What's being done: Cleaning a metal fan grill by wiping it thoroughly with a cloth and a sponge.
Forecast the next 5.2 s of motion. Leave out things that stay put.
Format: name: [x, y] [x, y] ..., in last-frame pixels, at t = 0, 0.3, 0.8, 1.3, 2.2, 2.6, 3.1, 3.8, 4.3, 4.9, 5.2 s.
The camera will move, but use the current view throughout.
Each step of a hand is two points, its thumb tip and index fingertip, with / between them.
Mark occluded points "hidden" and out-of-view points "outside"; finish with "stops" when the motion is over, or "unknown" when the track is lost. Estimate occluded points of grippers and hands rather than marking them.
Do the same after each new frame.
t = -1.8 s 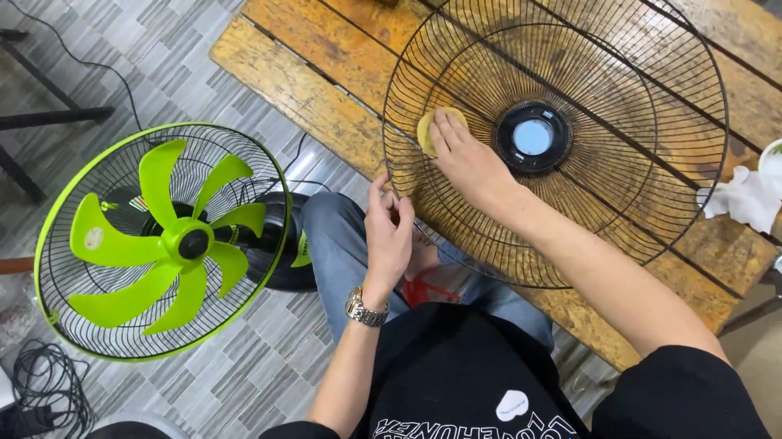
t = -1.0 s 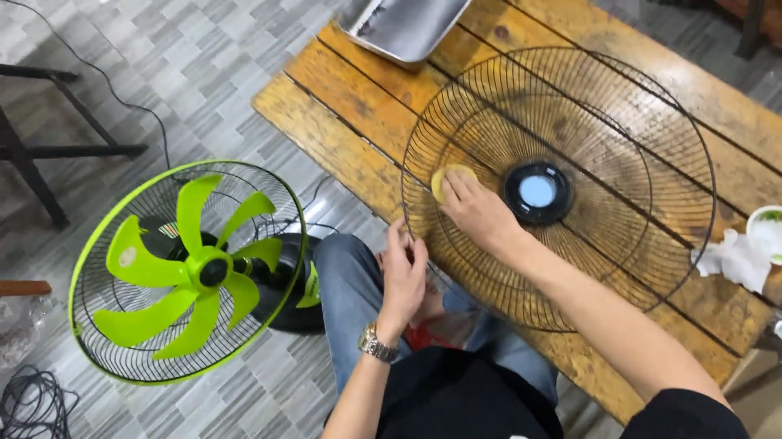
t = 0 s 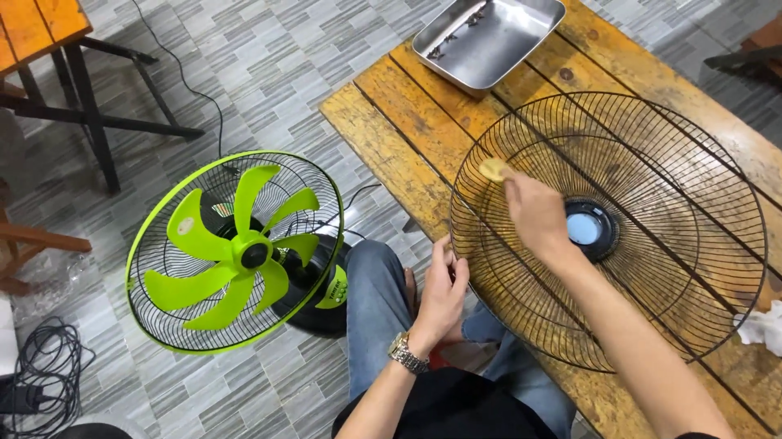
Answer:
round yellow sponge: [495, 171] [477, 191] [473, 228] [517, 254] [534, 239] [482, 223] [485, 218] [479, 209] [466, 205] [475, 204] [459, 207]
right hand: [502, 182]/[503, 178] [479, 213]/[476, 185] [487, 234]/[475, 227] [540, 245]/[524, 235] [535, 225]/[538, 220] [479, 214]/[481, 202] [477, 207]/[477, 201] [482, 214]/[478, 207] [481, 212]/[473, 213] [477, 214]/[481, 195] [461, 220]/[463, 210]

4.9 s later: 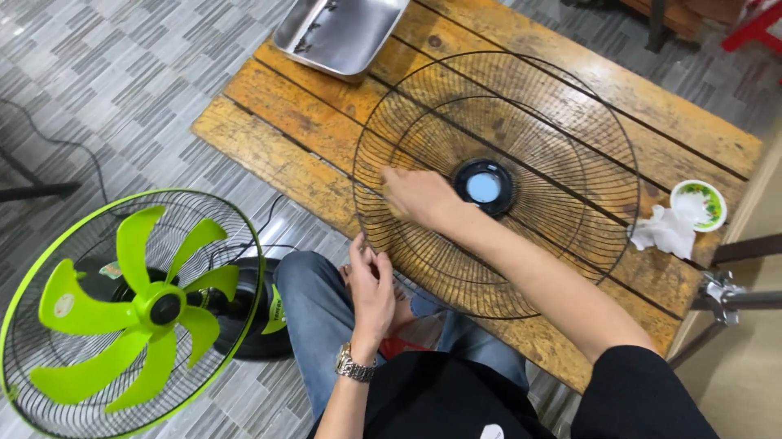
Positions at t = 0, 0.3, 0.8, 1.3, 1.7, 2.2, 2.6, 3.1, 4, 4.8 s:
round yellow sponge: [390, 190] [375, 198] [383, 204] [388, 199] [384, 199] [385, 210] [371, 216] [396, 248] [429, 224] [448, 256]
right hand: [394, 200]/[393, 180] [381, 210]/[379, 199] [391, 211]/[391, 204] [388, 211]/[392, 205] [384, 210]/[383, 202] [399, 221]/[389, 210] [371, 230]/[362, 218] [412, 253]/[404, 249] [446, 236]/[428, 224] [471, 266]/[452, 253]

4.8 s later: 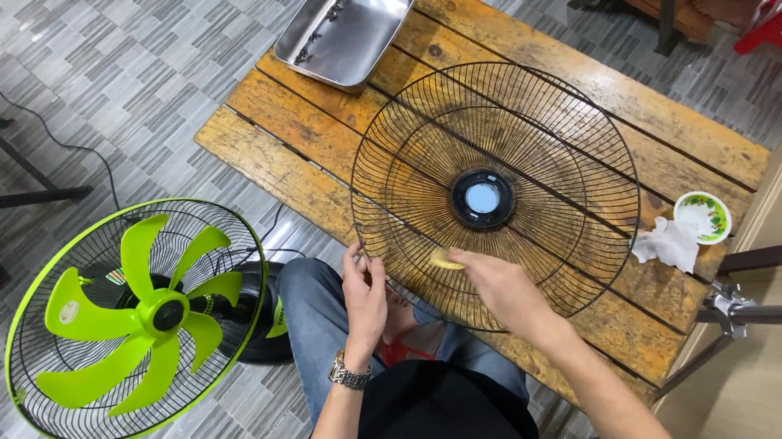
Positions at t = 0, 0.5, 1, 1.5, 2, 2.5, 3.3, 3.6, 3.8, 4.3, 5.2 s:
round yellow sponge: [446, 259] [447, 312] [446, 295] [451, 274] [452, 313] [449, 294] [451, 305] [456, 287] [465, 294] [470, 271] [399, 294]
black wire fan grill: [483, 198] [482, 199] [483, 199] [483, 199] [482, 200] [482, 200] [483, 198] [486, 198] [487, 199] [492, 201] [503, 203]
left hand: [375, 257]/[366, 241] [372, 257]/[363, 240] [372, 259]/[364, 240] [371, 258]/[361, 239] [376, 262]/[364, 240] [372, 261]/[362, 243] [376, 264]/[361, 246] [374, 264]/[360, 244] [370, 260]/[358, 239] [393, 278]/[362, 251] [408, 311]/[381, 265]
right hand: [469, 269]/[450, 256] [468, 311]/[451, 313] [466, 304]/[447, 297] [476, 280]/[458, 268] [471, 317]/[457, 316] [462, 306]/[445, 298] [471, 311]/[458, 312] [476, 289]/[456, 276] [478, 310]/[464, 297] [484, 284]/[464, 271] [425, 291]/[412, 283]

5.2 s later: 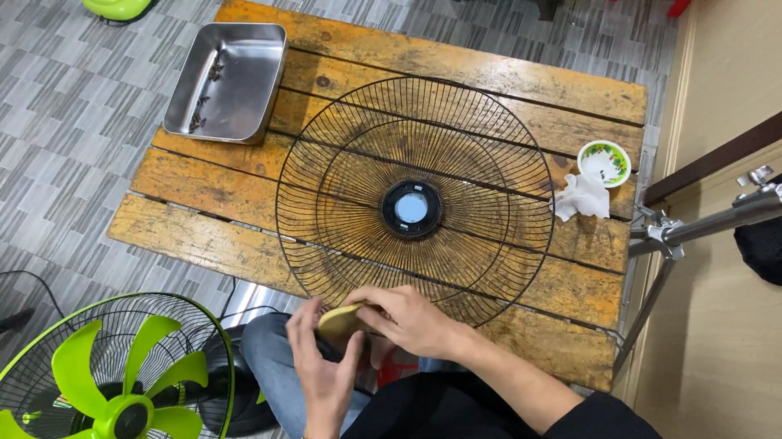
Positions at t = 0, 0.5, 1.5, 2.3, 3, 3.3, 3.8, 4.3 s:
round yellow sponge: [342, 324] [347, 332] [357, 346] [401, 342] [397, 355] [393, 347] [412, 322] [420, 340]
black wire fan grill: [412, 209] [410, 215] [407, 212] [411, 214] [400, 215] stops
left hand: [361, 336]/[320, 300] [263, 260]/[256, 220] [375, 364]/[374, 330] [402, 356]/[408, 329] [398, 360]/[395, 335] [392, 360]/[395, 328] [415, 339]/[403, 302] [417, 347]/[412, 340]
right hand: [361, 315]/[348, 311] [389, 357]/[376, 333] [398, 350]/[387, 335] [436, 352]/[442, 333] [418, 345]/[409, 335] [436, 348]/[443, 318] [428, 351]/[448, 331] [435, 350]/[446, 331]

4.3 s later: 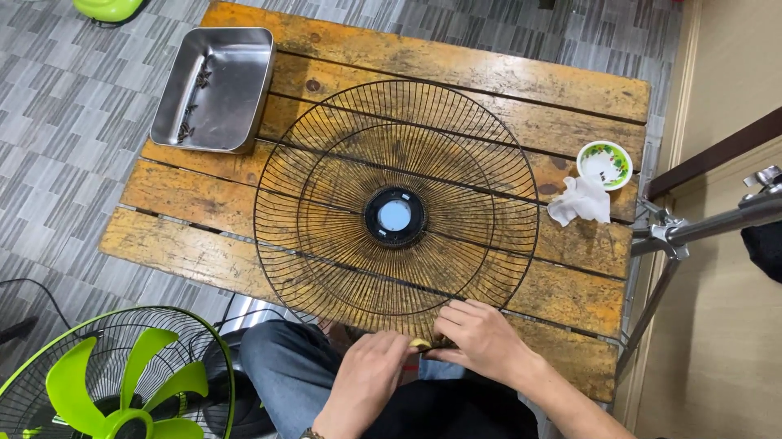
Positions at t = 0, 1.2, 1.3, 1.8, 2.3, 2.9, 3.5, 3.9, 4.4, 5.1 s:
round yellow sponge: [415, 345] [419, 352] [419, 337] [375, 270] [398, 298] [379, 253] [433, 327] [441, 331] [438, 316] [438, 307]
left hand: [412, 352]/[407, 346] [406, 356]/[418, 330] [401, 348]/[411, 321] [366, 291]/[380, 256] [400, 310]/[411, 294] [364, 275]/[385, 250] [418, 337]/[415, 327] [423, 352]/[429, 334] [437, 340]/[420, 311] [428, 341]/[413, 342]
right hand: [432, 354]/[443, 334] [434, 347]/[436, 324] [421, 355]/[437, 326] [447, 349]/[459, 312] [441, 343]/[461, 325] [434, 341]/[452, 328] [435, 345]/[448, 320] [437, 350]/[439, 311] [456, 322]/[435, 315] [459, 312]/[430, 307]

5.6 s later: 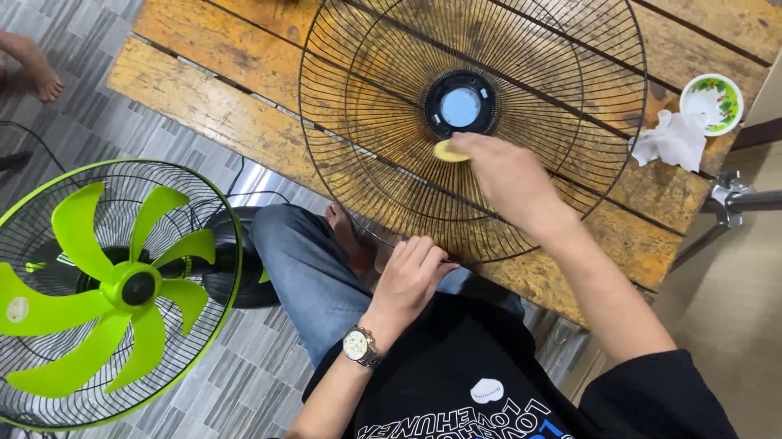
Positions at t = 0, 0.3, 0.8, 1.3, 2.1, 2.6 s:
round yellow sponge: [451, 151] [443, 196] [440, 166] [424, 162] [466, 195] [458, 186]
right hand: [480, 155]/[454, 140] [469, 202]/[439, 193] [460, 177]/[437, 165] [452, 174]/[424, 148] [492, 209]/[470, 183] [491, 208]/[459, 183]

